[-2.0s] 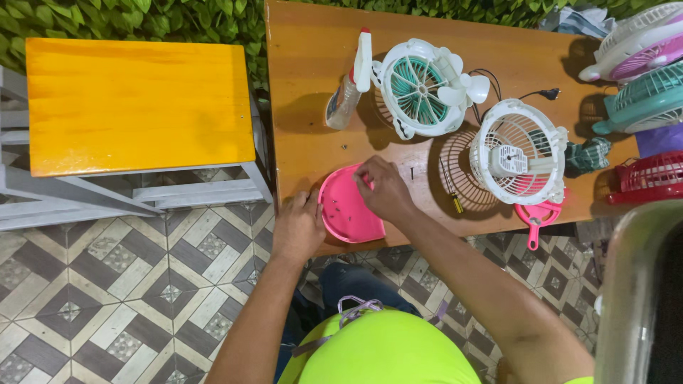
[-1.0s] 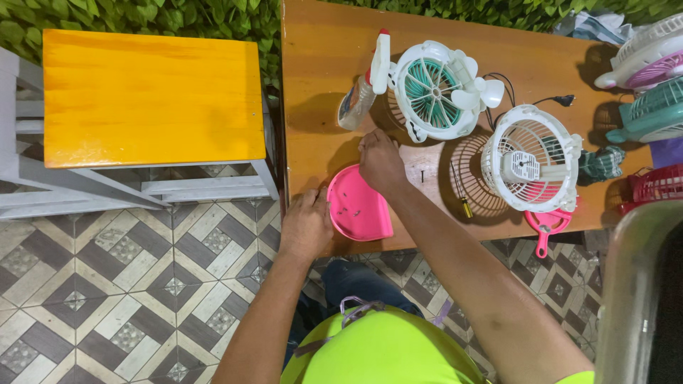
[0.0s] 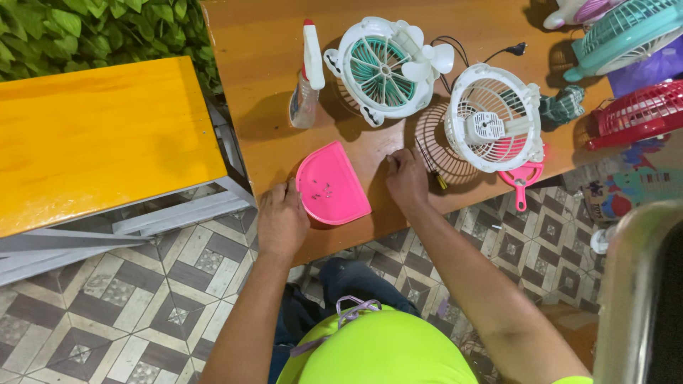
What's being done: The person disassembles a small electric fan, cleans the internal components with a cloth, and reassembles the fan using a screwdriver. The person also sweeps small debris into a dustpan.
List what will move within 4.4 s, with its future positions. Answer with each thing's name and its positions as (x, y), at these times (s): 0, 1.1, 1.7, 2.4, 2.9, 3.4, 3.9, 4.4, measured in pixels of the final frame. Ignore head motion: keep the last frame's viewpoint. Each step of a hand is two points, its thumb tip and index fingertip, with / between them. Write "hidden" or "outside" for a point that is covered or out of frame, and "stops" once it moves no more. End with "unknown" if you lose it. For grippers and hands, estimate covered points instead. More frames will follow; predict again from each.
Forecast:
white slotted motor cover: (486, 126) (486, 126) (494, 124) (478, 127) (489, 126) (520, 109) (513, 111) (520, 106)
white fan housing with rear grille: (494, 118) (494, 118) (497, 118) (474, 123) (473, 122) (485, 118) stops
long dark screw: (388, 158) (327, 176) stops
left hand: (301, 198)/(292, 178) (415, 182)/(412, 155) (472, 152)/(475, 109) (448, 133)/(447, 123) (474, 144)/(475, 111) (498, 126)/(530, 81) (489, 129)/(515, 86) (500, 134)/(504, 85)
right hand: (388, 158)/(393, 158) (483, 227)/(481, 221) (533, 155)/(541, 150) (524, 151)/(525, 147) (522, 152)/(525, 147) (539, 125)/(525, 119) (534, 121)/(521, 119) (553, 110)/(536, 109)

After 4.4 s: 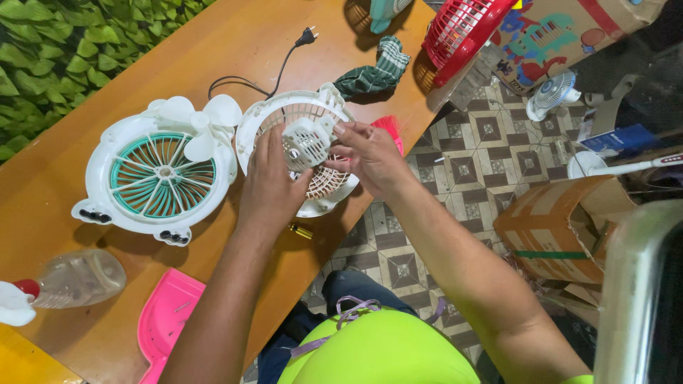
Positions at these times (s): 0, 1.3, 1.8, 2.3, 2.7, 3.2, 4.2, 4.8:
white slotted motor cover: (305, 143) (308, 158) (341, 150) (329, 150) (326, 145) (310, 152) stops
left hand: (311, 176)/(279, 126) (189, 299)/(193, 308) (203, 317)/(194, 316) (297, 217)/(269, 178) (309, 182)/(289, 146) (294, 183)/(281, 160) (290, 176)/(287, 171) (294, 180)/(291, 169)
right hand: (342, 128)/(332, 128) (330, 140)/(305, 131) (356, 147)/(345, 141) (341, 148)/(334, 140) (339, 146)/(333, 148) (326, 179)/(313, 126) (330, 175)/(310, 133) (329, 177)/(309, 132)

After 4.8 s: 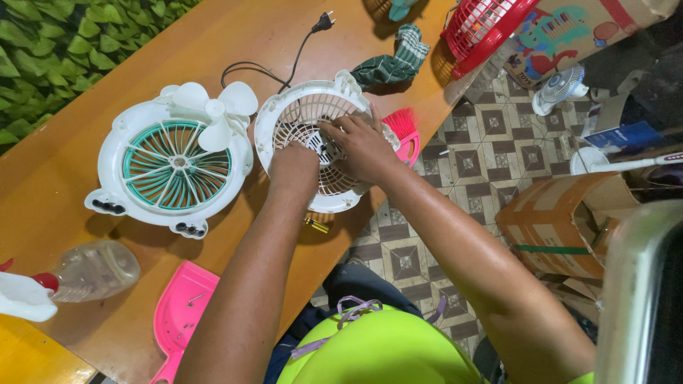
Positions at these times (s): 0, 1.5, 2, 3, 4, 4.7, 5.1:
white slotted motor cover: (323, 146) (318, 154) (321, 162) (321, 162) (332, 145) stops
left hand: (303, 174)/(300, 163) (202, 239)/(200, 232) (207, 322)/(196, 316) (303, 232)/(310, 235) (324, 168)/(311, 145) (330, 173)/(314, 138) (329, 172)/(315, 142)
right hand: (339, 171)/(321, 125) (307, 175)/(309, 155) (271, 281)/(272, 272) (316, 257)/(316, 244) (376, 145)/(378, 143) (354, 127)/(362, 126) (355, 130)/(359, 127)

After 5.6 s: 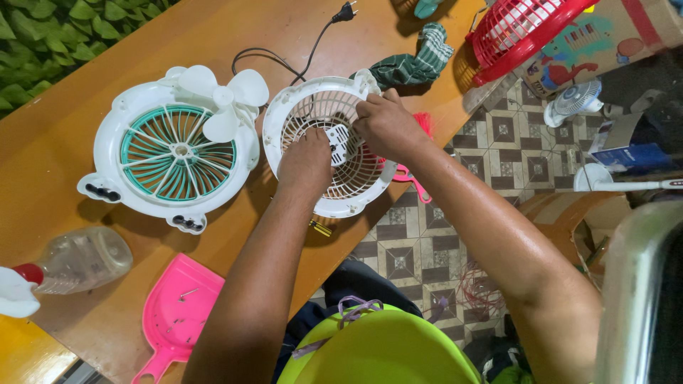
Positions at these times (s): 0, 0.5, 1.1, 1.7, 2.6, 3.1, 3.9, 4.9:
yellow-handled screwdriver: (320, 227) (320, 227) (341, 228) (411, 110) (380, 108) (368, 100) (365, 105) (363, 114)
right hand: (366, 134)/(364, 136) (354, 251)/(357, 246) (345, 239)/(348, 227) (415, 107)/(416, 110) (369, 111)/(386, 108) (366, 97)/(385, 97) (362, 104)/(383, 104) (363, 109)/(382, 100)

